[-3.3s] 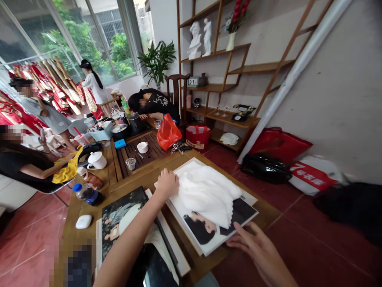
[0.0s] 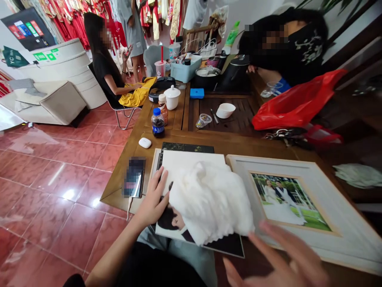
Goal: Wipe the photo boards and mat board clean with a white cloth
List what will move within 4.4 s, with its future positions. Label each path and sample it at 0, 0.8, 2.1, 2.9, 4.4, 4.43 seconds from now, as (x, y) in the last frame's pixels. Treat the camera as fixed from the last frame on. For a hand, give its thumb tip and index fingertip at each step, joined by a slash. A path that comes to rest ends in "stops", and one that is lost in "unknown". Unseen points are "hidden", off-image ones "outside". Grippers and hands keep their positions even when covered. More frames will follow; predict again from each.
white wedding portrait photo board: (198, 199) (190, 199) (195, 194) stops
white cloth: (210, 202) (205, 214) (219, 218) (223, 224) (222, 222) (225, 222)
right hand: (228, 249)/(249, 237) (191, 226)/(178, 200) (200, 232)/(197, 204) (205, 239)/(199, 212) (199, 232)/(197, 208) (201, 231)/(200, 207)

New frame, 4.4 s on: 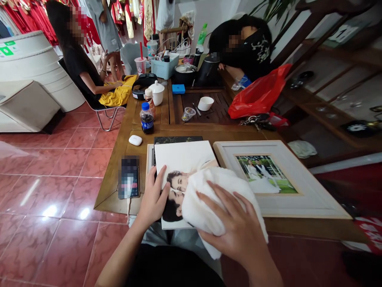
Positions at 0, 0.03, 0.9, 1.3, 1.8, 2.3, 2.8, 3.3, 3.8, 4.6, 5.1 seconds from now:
white cloth: (221, 205) (224, 204) (226, 199) (206, 203) (207, 200) (207, 200) (218, 192) (203, 200) (212, 167) (221, 196) (208, 196)
right hand: (202, 219)/(198, 196) (203, 217)/(200, 194) (204, 207)/(206, 183) (185, 219)/(182, 194) (185, 215)/(183, 189) (186, 219)/(182, 192) (195, 200)/(195, 178) (184, 222)/(178, 194) (192, 177)/(192, 156) (207, 213)/(202, 188) (193, 217)/(184, 190)

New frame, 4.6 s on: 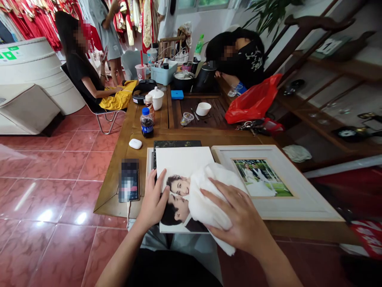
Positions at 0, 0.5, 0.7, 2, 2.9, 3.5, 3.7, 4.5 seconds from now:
white cloth: (220, 199) (208, 199) (206, 183) (207, 204) (206, 171) (214, 187) (207, 172) (217, 196)
right hand: (207, 216)/(202, 191) (193, 220)/(183, 193) (189, 198)/(184, 175) (201, 232)/(183, 205) (189, 186)/(186, 164) (199, 204)/(192, 179) (193, 184)/(189, 162) (208, 216)/(202, 188)

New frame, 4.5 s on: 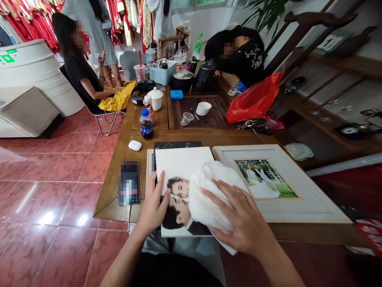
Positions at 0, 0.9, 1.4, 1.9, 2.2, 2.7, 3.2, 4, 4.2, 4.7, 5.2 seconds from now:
white cloth: (220, 199) (206, 164) (215, 198) (216, 201) (203, 172) (202, 169) (207, 204) (200, 165) (208, 164) (219, 194) (208, 207)
right hand: (210, 219)/(204, 191) (188, 174)/(188, 152) (198, 216)/(190, 188) (200, 222)/(190, 194) (185, 186)/(181, 162) (186, 185)/(182, 161) (200, 236)/(183, 205) (188, 181)/(185, 158) (194, 176)/(194, 154) (208, 211)/(206, 186) (192, 232)/(182, 205)

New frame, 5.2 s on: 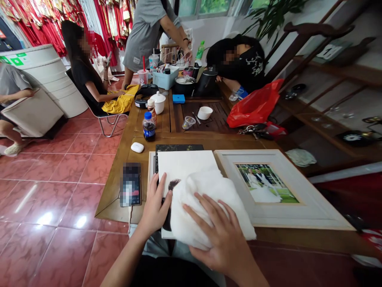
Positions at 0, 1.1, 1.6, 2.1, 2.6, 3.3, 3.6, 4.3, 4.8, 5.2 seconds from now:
white cloth: (209, 210) (216, 203) (219, 195) (202, 186) (197, 180) (195, 160) (183, 160) (207, 166) (228, 206) (209, 202)
right hand: (193, 234)/(184, 207) (198, 220)/(193, 194) (203, 205)/(202, 181) (180, 197)/(181, 174) (177, 192)/(175, 171) (174, 170)/(173, 151) (163, 173)/(160, 153) (192, 181)/(190, 159) (219, 234)/(207, 205) (200, 228)/(184, 201)

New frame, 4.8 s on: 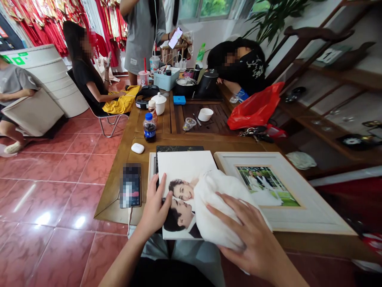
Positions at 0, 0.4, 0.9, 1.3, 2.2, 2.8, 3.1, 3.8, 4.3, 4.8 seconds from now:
white cloth: (229, 209) (210, 205) (197, 159) (190, 160) (204, 212) (227, 211) (214, 177) (217, 187) (217, 195) (200, 160)
right hand: (219, 236)/(208, 207) (200, 231)/(184, 202) (181, 173)/(178, 152) (175, 177)/(170, 156) (192, 243)/(175, 214) (216, 235)/(201, 209) (202, 192)/(197, 171) (202, 203)/(194, 182) (207, 215)/(195, 193) (186, 170)/(182, 153)

